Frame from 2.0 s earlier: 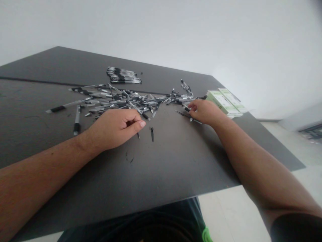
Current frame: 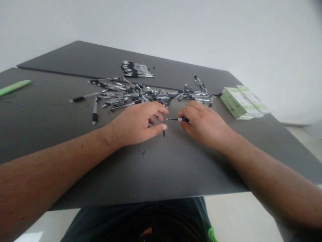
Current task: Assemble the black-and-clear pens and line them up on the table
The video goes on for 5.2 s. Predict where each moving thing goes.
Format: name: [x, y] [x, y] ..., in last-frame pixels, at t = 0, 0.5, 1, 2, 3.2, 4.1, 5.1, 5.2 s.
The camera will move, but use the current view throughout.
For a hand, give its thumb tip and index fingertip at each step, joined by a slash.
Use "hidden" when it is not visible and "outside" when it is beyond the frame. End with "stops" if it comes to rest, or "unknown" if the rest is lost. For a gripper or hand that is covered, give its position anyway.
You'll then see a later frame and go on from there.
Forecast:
clear pen barrel with black grip: [185, 120] [185, 121] [195, 104] [194, 110] [178, 123] [191, 109] [208, 111] [207, 111]
thin black ink refill: [173, 120] [172, 122] [170, 104] [171, 106] [162, 123] hidden hidden hidden
left hand: [163, 127]/[166, 115] [160, 120]/[160, 123] [150, 104]/[148, 106] [150, 103]/[147, 107] [161, 123]/[161, 126] [155, 119]/[159, 119] [154, 122]/[157, 121] [154, 122]/[157, 121]
right hand: [183, 121]/[176, 120] [181, 124]/[177, 121] [195, 108]/[191, 107] [192, 112]/[186, 112] [177, 126]/[172, 124] [189, 113]/[187, 110] [204, 117]/[204, 117] [202, 116]/[203, 117]

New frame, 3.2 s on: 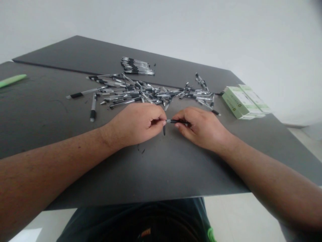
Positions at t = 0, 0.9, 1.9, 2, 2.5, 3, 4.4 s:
clear pen barrel with black grip: [179, 122] [192, 107] [209, 110] [208, 110] [202, 112] [188, 116] [181, 118]
small silver pen tip: hidden hidden [203, 113] [202, 115] [194, 120] [173, 122] [164, 114]
left hand: [162, 122]/[162, 124] [155, 118]/[159, 117] [155, 120]/[157, 119] [155, 120]/[157, 119] [155, 121]/[158, 120] [164, 126]/[169, 121] [159, 115]/[160, 117]
right hand: [178, 125]/[173, 123] [191, 112]/[188, 108] [205, 116]/[205, 117] [203, 115]/[204, 116] [196, 119]/[196, 119] [176, 125]/[177, 123] [181, 120]/[174, 118]

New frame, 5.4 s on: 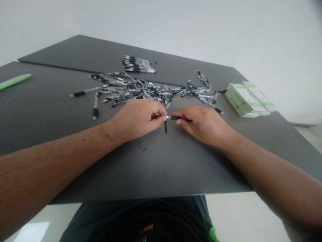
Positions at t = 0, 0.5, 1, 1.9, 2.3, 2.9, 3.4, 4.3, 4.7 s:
right hand: [179, 121]/[171, 118] [178, 121]/[174, 121] [178, 123]/[176, 120] [178, 122]/[175, 124] [179, 123]/[176, 123] [178, 124]/[175, 121] [177, 123]/[175, 124] stops

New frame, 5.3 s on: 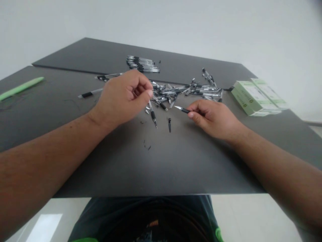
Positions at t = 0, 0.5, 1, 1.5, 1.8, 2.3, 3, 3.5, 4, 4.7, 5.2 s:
clear pen barrel with black grip: [187, 111] [189, 110] [186, 112] [186, 112] [186, 113] [186, 113] [187, 113] [185, 115] stops
clear pen cap with black clip: hidden hidden hidden [156, 108] [158, 104] [162, 101] [167, 105] [170, 109] [173, 112] [173, 115] [173, 115]
left hand: [148, 93]/[149, 93] [144, 99]/[148, 99] [153, 107]/[156, 105] [154, 109]/[156, 111] [157, 107]/[158, 106] [161, 104]/[163, 100] [164, 105]/[159, 101] [165, 110]/[161, 105] [167, 113]/[166, 112] [167, 116]/[165, 117] [167, 116]/[165, 117]

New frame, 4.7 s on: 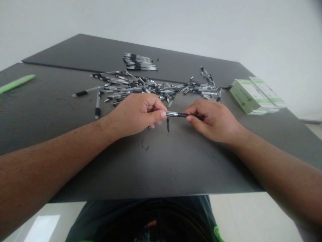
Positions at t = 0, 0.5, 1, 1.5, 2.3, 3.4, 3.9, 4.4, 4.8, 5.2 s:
clear pen barrel with black grip: [181, 115] [180, 115] [189, 99] [175, 66] [165, 64] [169, 61] stops
clear pen barrel with black grip: hidden hidden hidden hidden hidden [216, 98] [216, 98] [214, 95] [237, 67] [233, 67]
left hand: [165, 115]/[163, 117] [165, 115]/[162, 117] [163, 111]/[163, 115] [166, 113]/[165, 118] [166, 117]/[164, 120] [159, 112]/[158, 117] [157, 112]/[155, 115] [158, 112]/[157, 116] [158, 113]/[156, 116] [157, 109]/[156, 113]
right hand: [188, 118]/[183, 118] [186, 118]/[182, 118] [198, 104]/[195, 105] [183, 68]/[182, 69] [173, 66]/[171, 66] [222, 90]/[218, 89] [213, 100]/[209, 98] [211, 102]/[205, 101] [223, 83]/[217, 79] [221, 84]/[216, 75]

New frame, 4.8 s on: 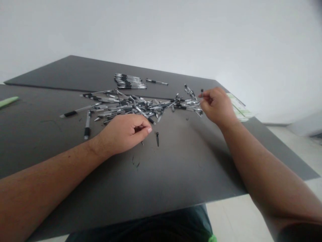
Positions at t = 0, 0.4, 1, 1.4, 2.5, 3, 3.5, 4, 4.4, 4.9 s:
clear pen barrel with black grip: [203, 97] [199, 97] [187, 99] [177, 123] [165, 133] [182, 131] [185, 125] [167, 128] [167, 128] [157, 145]
thin black ink refill: hidden hidden hidden hidden hidden [174, 123] [175, 121] [167, 121] [169, 119] [158, 128]
left hand: [148, 129]/[147, 132] [147, 126]/[147, 129] [145, 122]/[144, 125] [145, 123]/[146, 125] [146, 125]/[145, 128] [146, 126]/[146, 129] [147, 127]/[146, 129] [148, 127]/[148, 129] [149, 127]/[150, 128] [155, 131]/[153, 135]
right hand: [202, 100]/[198, 97] [201, 101]/[196, 94] [192, 101]/[193, 96] [182, 121]/[175, 117] [171, 129]/[159, 123] [187, 129]/[186, 129] [190, 119]/[185, 120] [171, 121]/[168, 121] [171, 119]/[168, 119] [163, 127]/[160, 129]

